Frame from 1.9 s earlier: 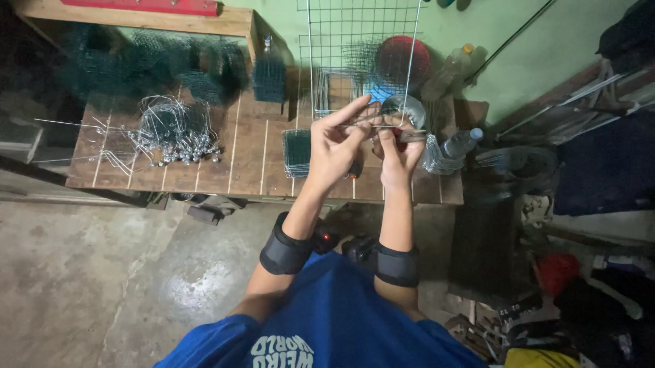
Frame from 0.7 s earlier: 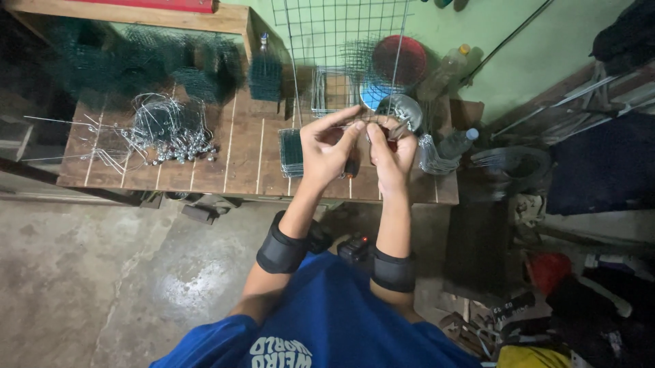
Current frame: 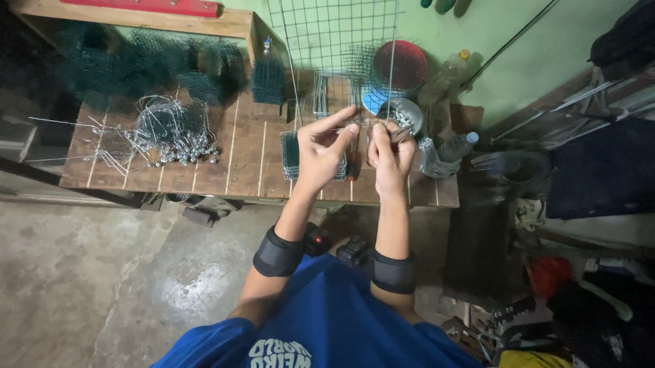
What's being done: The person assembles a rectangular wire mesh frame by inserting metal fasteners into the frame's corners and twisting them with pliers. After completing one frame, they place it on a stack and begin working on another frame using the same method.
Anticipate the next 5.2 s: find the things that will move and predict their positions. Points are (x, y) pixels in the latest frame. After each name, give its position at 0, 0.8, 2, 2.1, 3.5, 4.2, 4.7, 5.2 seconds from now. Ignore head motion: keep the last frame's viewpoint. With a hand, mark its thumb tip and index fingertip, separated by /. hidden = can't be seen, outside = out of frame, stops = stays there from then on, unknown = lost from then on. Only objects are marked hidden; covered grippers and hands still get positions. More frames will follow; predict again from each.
rectangular wire frame with green mesh: (341, 51) (384, 52) (175, 34) (171, 27) (209, 44) (243, 36) (251, 38) (220, 38)
red-handled pliers: (395, 137) (420, 136) (249, 104) (254, 107) (293, 116) (339, 107) (345, 108) (313, 106)
left hand: (356, 129)/(354, 108) (360, 158)/(369, 133) (195, 80)/(195, 53) (192, 81)/(192, 53) (234, 114)/(230, 83) (279, 98)/(273, 75) (286, 97)/(280, 72) (254, 96)/(249, 69)
right hand: (378, 127)/(370, 133) (413, 122)/(412, 126) (227, 106)/(240, 97) (218, 106)/(234, 101) (264, 118)/(285, 77) (311, 104)/(331, 70) (316, 103)/(330, 73) (284, 99)/(296, 72)

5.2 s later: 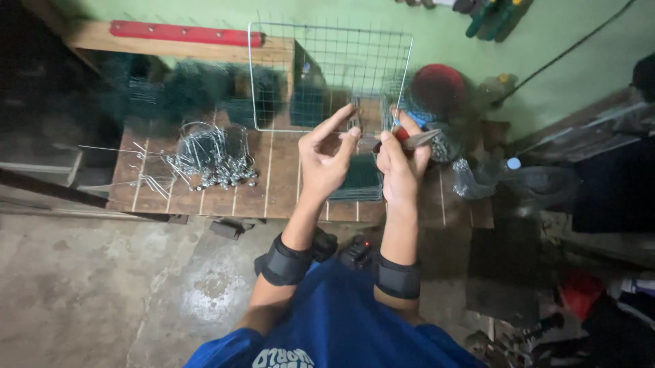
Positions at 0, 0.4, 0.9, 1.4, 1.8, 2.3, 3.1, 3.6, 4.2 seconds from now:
rectangular wire frame with green mesh: (327, 80) (314, 83) (300, 93) (288, 111) (321, 91) (367, 77) (464, 75) (468, 90) (458, 92)
red-handled pliers: (410, 140) (398, 133) (369, 142) (334, 155) (346, 149) (384, 145) (461, 145) (467, 155) (462, 155)
left hand: (356, 132)/(351, 107) (318, 145)/(248, 86) (260, 143)/(186, 84) (227, 121)/(186, 70) (238, 121)/(192, 69) (302, 136)/(298, 103) (381, 124)/(371, 95) (384, 135)/(369, 95) (395, 141)/(390, 107)
right hand: (384, 135)/(393, 109) (395, 116)/(392, 98) (360, 126)/(355, 109) (321, 134)/(317, 129) (338, 128)/(336, 123) (383, 123)/(382, 118) (457, 124)/(460, 123) (463, 136)/(463, 134) (462, 135)/(455, 132)

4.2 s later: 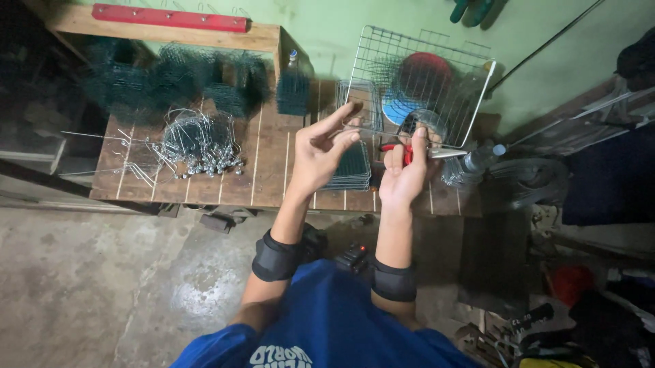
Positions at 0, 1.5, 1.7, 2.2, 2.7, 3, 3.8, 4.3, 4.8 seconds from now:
rectangular wire frame with green mesh: (418, 89) (431, 89) (425, 89) (423, 88) (419, 96) (408, 98) (413, 88) (408, 91) (409, 95)
left hand: (356, 136)/(351, 103) (366, 139)/(363, 101) (367, 139)/(359, 103) (362, 127)/(352, 101) (353, 136)/(347, 132) (349, 130)/(342, 130) (365, 140)/(348, 101) (359, 128)/(341, 99) (355, 131)/(341, 103)
right hand: (424, 132)/(417, 129) (427, 135)/(424, 132) (423, 137)/(423, 130) (418, 136)/(421, 129) (414, 140)/(417, 135) (405, 140)/(410, 139) (414, 131)/(409, 123) (405, 135)/(409, 132) (404, 138)/(406, 134)

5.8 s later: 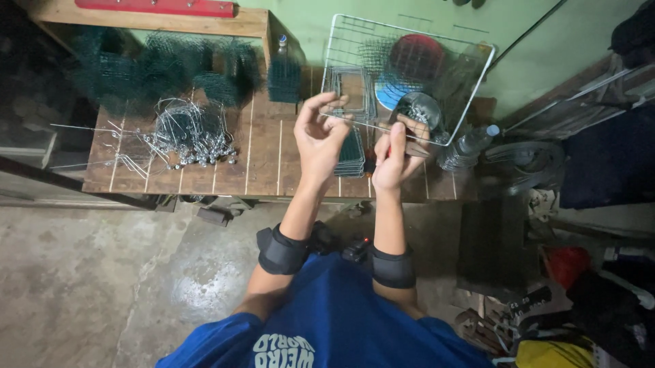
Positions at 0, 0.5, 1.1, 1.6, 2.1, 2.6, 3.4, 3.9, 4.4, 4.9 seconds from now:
rectangular wire frame with green mesh: (401, 79) (416, 78) (401, 83) (399, 77) (364, 87) (345, 58) (290, 33) (277, 63) (269, 60) (260, 55)
red-handled pliers: (406, 148) (414, 148) (409, 150) (407, 144) (390, 143) (364, 128) (326, 114) (327, 132) (321, 135) (311, 131)
left hand: (346, 124)/(333, 96) (351, 125)/(344, 95) (348, 126)/(335, 99) (336, 114)/(317, 79) (295, 91)/(294, 79) (306, 130)/(277, 69) (270, 112)/(258, 74) (250, 127)/(244, 92) (244, 131)/(234, 94) (240, 114)/(230, 89)
right hand: (400, 126)/(402, 120) (413, 126)/(416, 123) (407, 127)/(407, 123) (403, 124)/(403, 121) (381, 124)/(382, 122) (360, 106)/(359, 103) (320, 99)/(319, 88) (322, 111)/(326, 99) (314, 115)/(318, 109) (301, 113)/(307, 103)

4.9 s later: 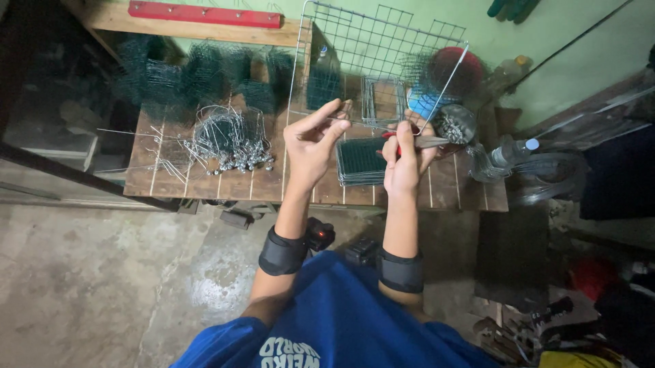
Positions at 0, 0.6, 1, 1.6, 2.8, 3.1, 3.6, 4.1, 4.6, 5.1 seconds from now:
rectangular wire frame with green mesh: (372, 70) (369, 72) (362, 81) (381, 73) (378, 77) (378, 75) (377, 73) (374, 76) (376, 87) (377, 82)
red-handled pliers: (412, 143) (412, 142) (407, 146) (423, 144) (420, 149) (421, 150) (419, 149) (416, 153) (408, 157) (415, 154)
left hand: (345, 125)/(337, 101) (341, 125)/(337, 100) (333, 123)/(328, 106) (359, 133)/(345, 95) (365, 138)/(348, 95) (365, 132)/(341, 94) (366, 138)/(341, 86) (364, 138)/(328, 90) (365, 132)/(325, 92) (364, 131)/(327, 89)
right hand: (406, 125)/(409, 116) (404, 124)/(407, 116) (395, 131)/(397, 123) (416, 123)/(423, 115) (412, 131)/(416, 121) (408, 132)/(413, 123) (405, 131)/(410, 123) (404, 134)/(409, 125) (397, 137)/(401, 129) (401, 134)/(405, 129)

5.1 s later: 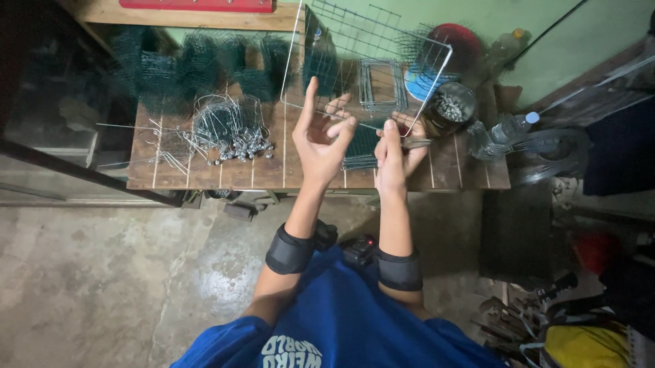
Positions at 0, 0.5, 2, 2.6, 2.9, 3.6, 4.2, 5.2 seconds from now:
rectangular wire frame with green mesh: (362, 70) (354, 68) (315, 71) (322, 84) (315, 86) (315, 76) (329, 88) (349, 83)
red-handled pliers: (405, 143) (400, 143) (393, 139) (398, 138) (396, 133) (392, 142) (395, 137) (405, 146)
left hand: (351, 120)/(311, 78) (341, 122)/(302, 79) (340, 119)/(321, 85) (352, 125)/(341, 95) (346, 123)/(333, 92) (345, 120)/(331, 87) (354, 128)/(347, 100) (376, 128)/(371, 100)
right hand: (390, 123)/(394, 117) (383, 125)/(387, 119) (374, 133)/(373, 113) (386, 123)/(386, 126) (375, 121)/(370, 128) (367, 135)/(368, 125) (374, 127)/(375, 130) (384, 130)/(386, 130)

